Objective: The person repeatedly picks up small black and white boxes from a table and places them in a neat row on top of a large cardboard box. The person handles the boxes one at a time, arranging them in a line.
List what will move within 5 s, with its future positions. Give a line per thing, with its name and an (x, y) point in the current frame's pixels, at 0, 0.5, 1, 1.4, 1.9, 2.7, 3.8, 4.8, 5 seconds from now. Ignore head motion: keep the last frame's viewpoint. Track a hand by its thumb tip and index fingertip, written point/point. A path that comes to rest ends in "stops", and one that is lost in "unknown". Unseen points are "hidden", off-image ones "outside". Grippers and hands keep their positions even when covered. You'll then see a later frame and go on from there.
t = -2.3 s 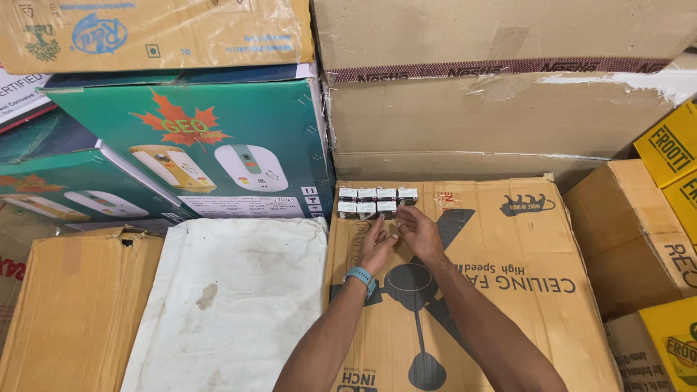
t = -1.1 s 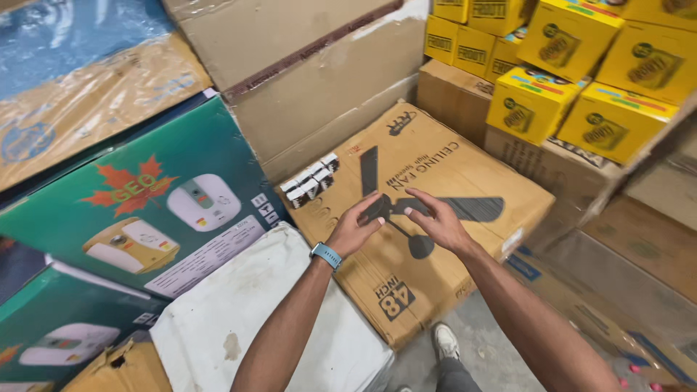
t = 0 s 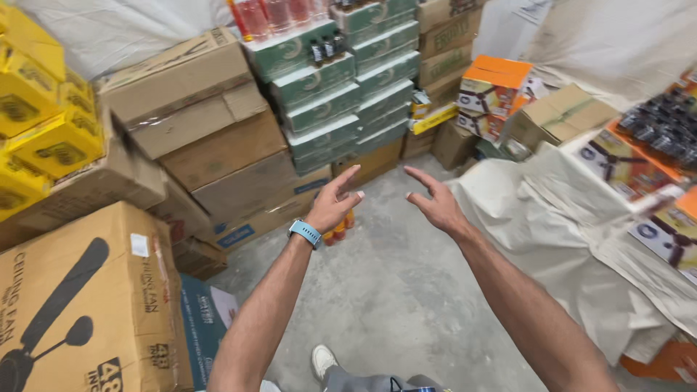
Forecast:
small black and white Appy carton: hidden outside outside outside outside outside outside (464, 113) (400, 134)
left hand: (362, 196)/(359, 166) (599, 203)/(606, 177) outside outside outside outside outside (452, 128)/(442, 108) (388, 150)/(374, 132)
right hand: (409, 196)/(404, 167) (668, 230)/(685, 204) outside outside outside outside outside (473, 123)/(464, 98) (410, 141)/(396, 117)

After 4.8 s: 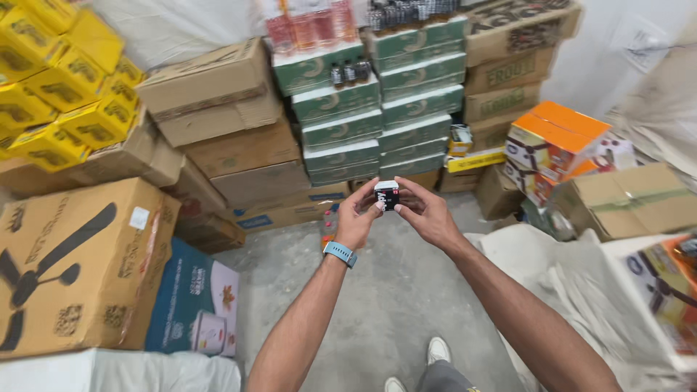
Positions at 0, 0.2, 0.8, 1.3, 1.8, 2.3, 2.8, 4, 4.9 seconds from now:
small black and white Appy carton: (387, 196) (312, 202) (151, 222) (63, 257) (14, 292) (7, 304) outside outside outside
left hand: (383, 205)/(378, 180) (309, 209)/(300, 187) (156, 228)/(131, 217) (67, 263)/(40, 260) (14, 294)/outside (19, 304)/outside outside outside (83, 224)/(89, 197)
right hand: (396, 209)/(395, 178) (321, 210)/(314, 181) (155, 215)/(136, 199) (67, 249)/(44, 240) (9, 288)/(3, 280) outside outside outside (114, 213)/(116, 191)

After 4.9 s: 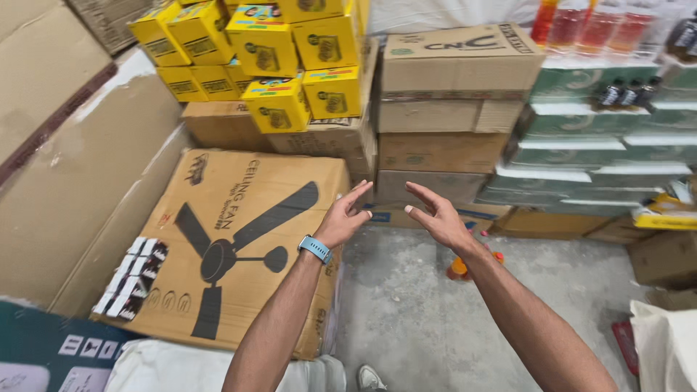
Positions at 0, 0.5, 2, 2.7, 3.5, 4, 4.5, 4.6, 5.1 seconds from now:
left hand: (370, 216)/(374, 183) (654, 288)/(670, 250) outside outside outside outside outside outside outside
right hand: (407, 212)/(405, 183) outside outside outside outside outside outside outside unknown

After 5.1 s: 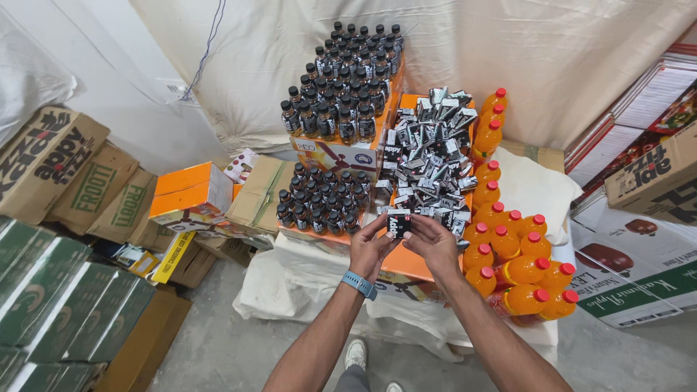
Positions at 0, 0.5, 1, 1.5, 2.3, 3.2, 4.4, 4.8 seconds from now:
small black and white Appy carton: (399, 224) (320, 259) outside outside hidden hidden hidden hidden
left hand: (394, 235)/(385, 212) (319, 270)/(304, 250) outside outside unknown
right hand: (404, 236)/(412, 214) (327, 269)/(328, 244) outside outside unknown

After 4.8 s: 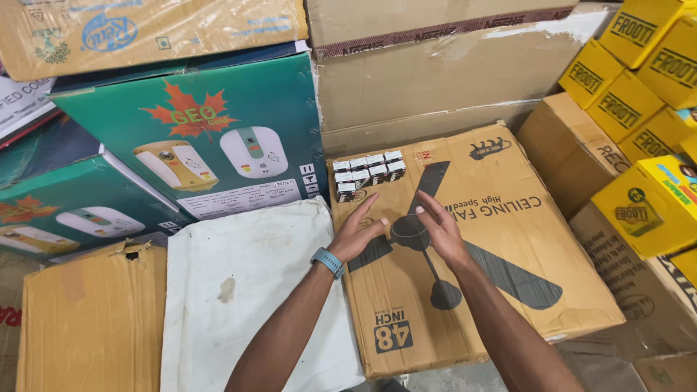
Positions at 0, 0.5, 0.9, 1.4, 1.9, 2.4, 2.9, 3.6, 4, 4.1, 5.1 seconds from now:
left hand: (386, 223)/(377, 193) (426, 308)/(444, 266) outside outside unknown
right hand: (417, 213)/(418, 193) (489, 322)/(507, 294) outside outside unknown

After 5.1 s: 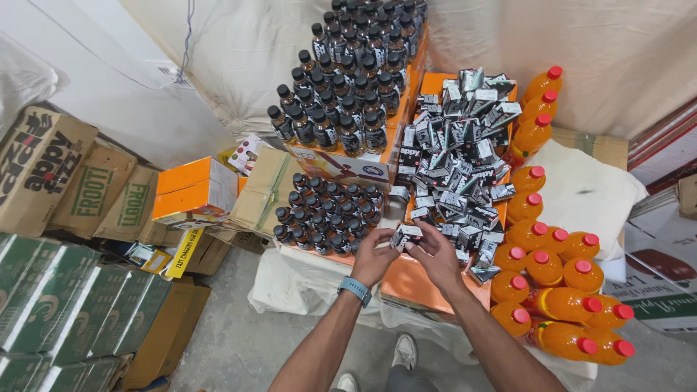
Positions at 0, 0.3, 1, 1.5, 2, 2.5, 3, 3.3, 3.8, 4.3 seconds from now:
small black and white Appy carton: (406, 236) (358, 226) (88, 387) outside outside outside outside outside outside outside
left hand: (400, 248)/(393, 231) (356, 236)/(347, 217) outside/(77, 383) outside outside outside outside outside outside outside
right hand: (406, 244)/(415, 219) (361, 236)/(368, 206) outside/(81, 363) outside outside outside outside outside outside outside

